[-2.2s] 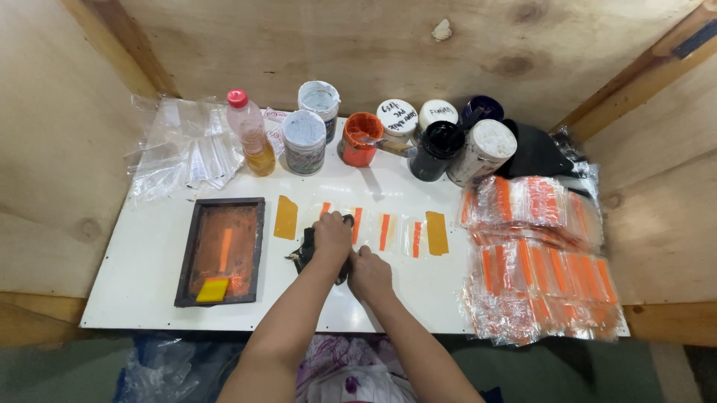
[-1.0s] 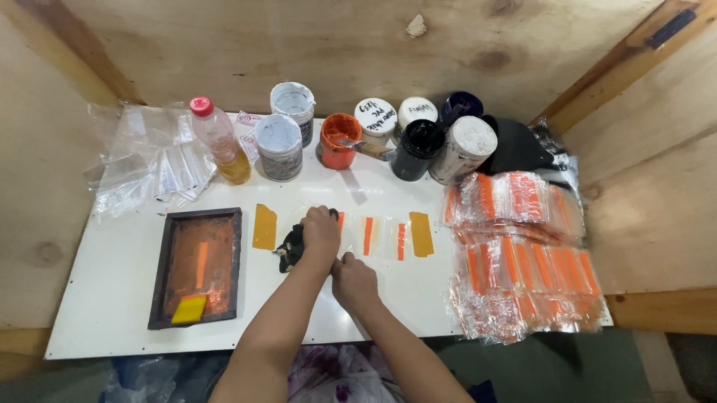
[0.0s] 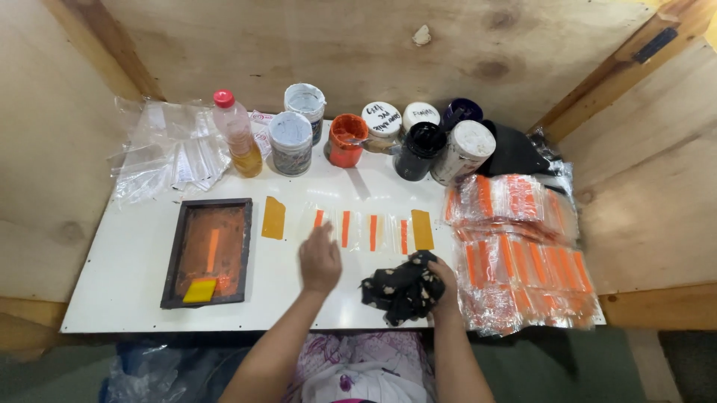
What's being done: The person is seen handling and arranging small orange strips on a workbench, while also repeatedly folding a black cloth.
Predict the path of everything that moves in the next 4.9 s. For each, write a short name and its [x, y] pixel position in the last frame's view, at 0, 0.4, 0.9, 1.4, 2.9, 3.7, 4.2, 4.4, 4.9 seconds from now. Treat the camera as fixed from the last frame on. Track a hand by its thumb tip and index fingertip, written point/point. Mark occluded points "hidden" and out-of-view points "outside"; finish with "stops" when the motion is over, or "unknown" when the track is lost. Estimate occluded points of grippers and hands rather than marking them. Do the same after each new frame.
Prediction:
black floral cloth: [403, 289] [421, 284] [412, 285] [417, 287] [390, 262] [384, 292] [338, 299] [328, 308] [314, 275]
left hand: [338, 243]/[333, 226] [315, 245]/[296, 220] [400, 261]/[399, 248] [396, 274]/[390, 268] [395, 282]/[373, 250] [362, 255]/[365, 251] [341, 241]/[340, 230] [336, 248]/[329, 230] [349, 260]/[359, 246]
right hand: [427, 262]/[420, 256] [427, 256]/[434, 255] [407, 266]/[408, 262] [423, 255]/[427, 257] [384, 235]/[374, 227] [375, 259]/[371, 256] [342, 269]/[337, 261] [332, 281]/[330, 274] [368, 271]/[357, 252]

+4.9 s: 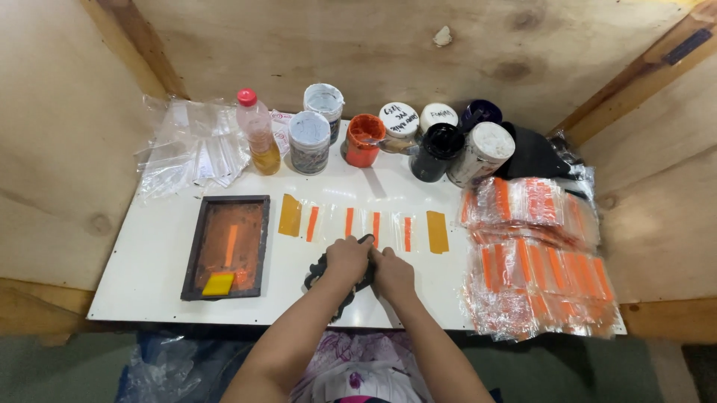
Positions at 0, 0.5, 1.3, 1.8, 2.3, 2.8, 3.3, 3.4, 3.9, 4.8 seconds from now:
black floral cloth: [325, 272] [328, 267] [357, 264] [396, 303] [444, 286] [442, 294] [441, 288] [440, 284] [440, 267] [403, 293]
left hand: [360, 259]/[370, 244] [364, 249]/[366, 237] [361, 226]/[363, 208] [407, 255]/[414, 247] [430, 288]/[414, 259] [440, 284]/[424, 254] [439, 287]/[424, 254] [440, 286]/[424, 254] [441, 284]/[426, 252] [394, 265]/[393, 263]
right hand: [379, 270]/[368, 250] [376, 275]/[374, 266] [379, 273]/[370, 251] [413, 257]/[409, 252] [437, 245]/[441, 240] [427, 250]/[419, 249] [426, 253]/[418, 250] [427, 249]/[417, 244] [436, 222]/[427, 213] [408, 257]/[405, 251]

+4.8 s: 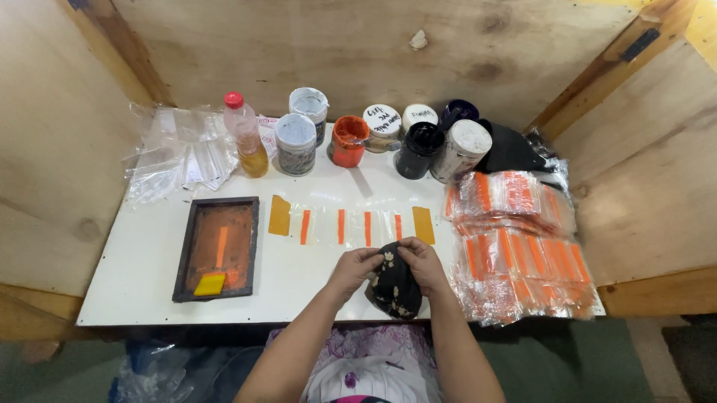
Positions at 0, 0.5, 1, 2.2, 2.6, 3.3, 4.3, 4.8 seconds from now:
black floral cloth: [394, 284] [376, 286] [384, 289] [356, 270] [357, 269] [354, 266] [369, 282] [382, 284]
left hand: [385, 258]/[384, 256] [378, 237]/[383, 243] [387, 248]/[385, 245] [392, 242]/[392, 243] [390, 249]/[391, 251] [389, 247]/[388, 247] [365, 247]/[361, 238] [359, 257]/[360, 251]
right hand: [398, 250]/[395, 245] [385, 268]/[379, 265] [394, 258]/[394, 245] [409, 261]/[398, 248] [409, 260]/[399, 252] [405, 262]/[399, 259] [404, 255]/[398, 246] [391, 254]/[391, 248]

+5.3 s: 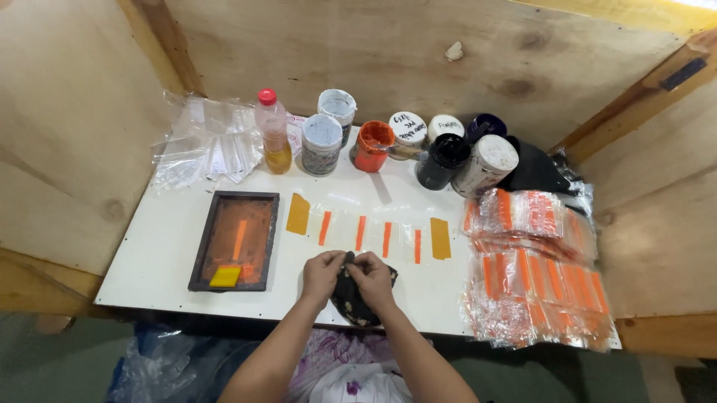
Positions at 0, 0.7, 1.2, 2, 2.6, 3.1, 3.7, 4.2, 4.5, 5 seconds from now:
black floral cloth: [351, 297] [342, 294] [336, 299] [300, 271] [301, 270] [300, 269] [300, 268] [301, 262] [302, 259] [303, 254]
left hand: [340, 256]/[343, 251] [345, 247]/[347, 252] [341, 243]/[344, 246] [348, 237]/[350, 232] [345, 239]/[347, 244] [345, 246]/[345, 253] [346, 247]/[346, 248] [346, 242]/[345, 243] [346, 239]/[345, 239] [347, 229]/[345, 234]
right hand: [347, 268]/[350, 262] [355, 256]/[351, 252] [341, 265]/[340, 250] [331, 290]/[329, 290] [352, 267]/[353, 264] [352, 269]/[354, 270] stops

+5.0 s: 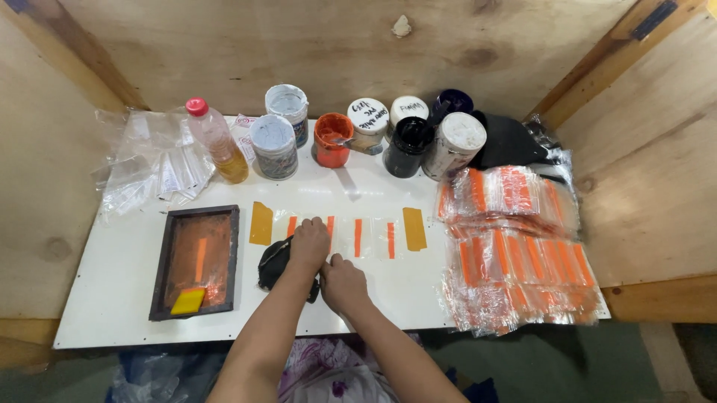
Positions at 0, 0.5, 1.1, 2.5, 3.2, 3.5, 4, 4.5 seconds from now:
black floral cloth: [276, 264] [278, 252] [365, 302] [400, 315] [398, 311] [392, 314] [392, 309] [391, 298]
left hand: [319, 232]/[318, 237] [316, 222]/[315, 224] [368, 260]/[375, 258] [394, 286]/[397, 284] [382, 299]/[371, 266] [380, 300]/[372, 263] [377, 299]/[372, 264] [374, 297]/[372, 266]
right hand: [324, 277]/[327, 277] [324, 275]/[323, 264] [380, 268]/[379, 259] [392, 265]/[392, 255] [375, 263]/[371, 261] [381, 269]/[366, 260] [380, 260]/[362, 243] [380, 254]/[368, 233]

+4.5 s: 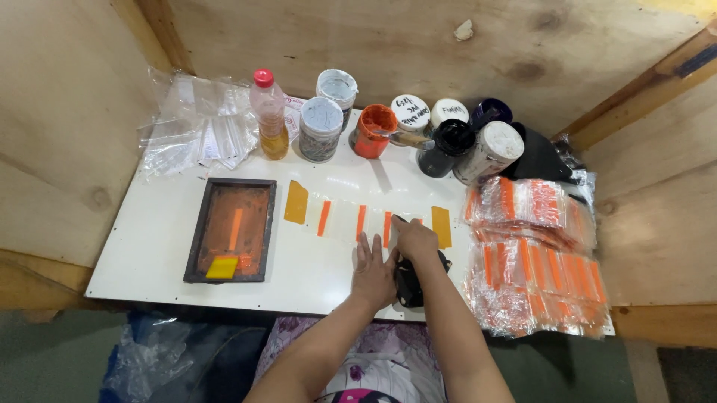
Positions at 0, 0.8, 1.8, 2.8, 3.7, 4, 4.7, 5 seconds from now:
black floral cloth: [409, 282] [366, 293] [345, 266] [320, 279] [306, 272] [297, 266] [292, 267] [304, 268]
left hand: [398, 276]/[397, 248] [348, 262]/[333, 236] [322, 262]/[333, 236] [314, 237]/[314, 233] [302, 228]/[313, 224] [300, 224]/[308, 229] [294, 222]/[305, 220] [294, 223]/[306, 210]
right hand: [403, 239]/[392, 217] [357, 250]/[351, 231] [343, 223]/[336, 204] [327, 236]/[321, 234] [315, 250]/[311, 232] [302, 250]/[307, 233] [300, 252]/[306, 234] [351, 255]/[350, 248]

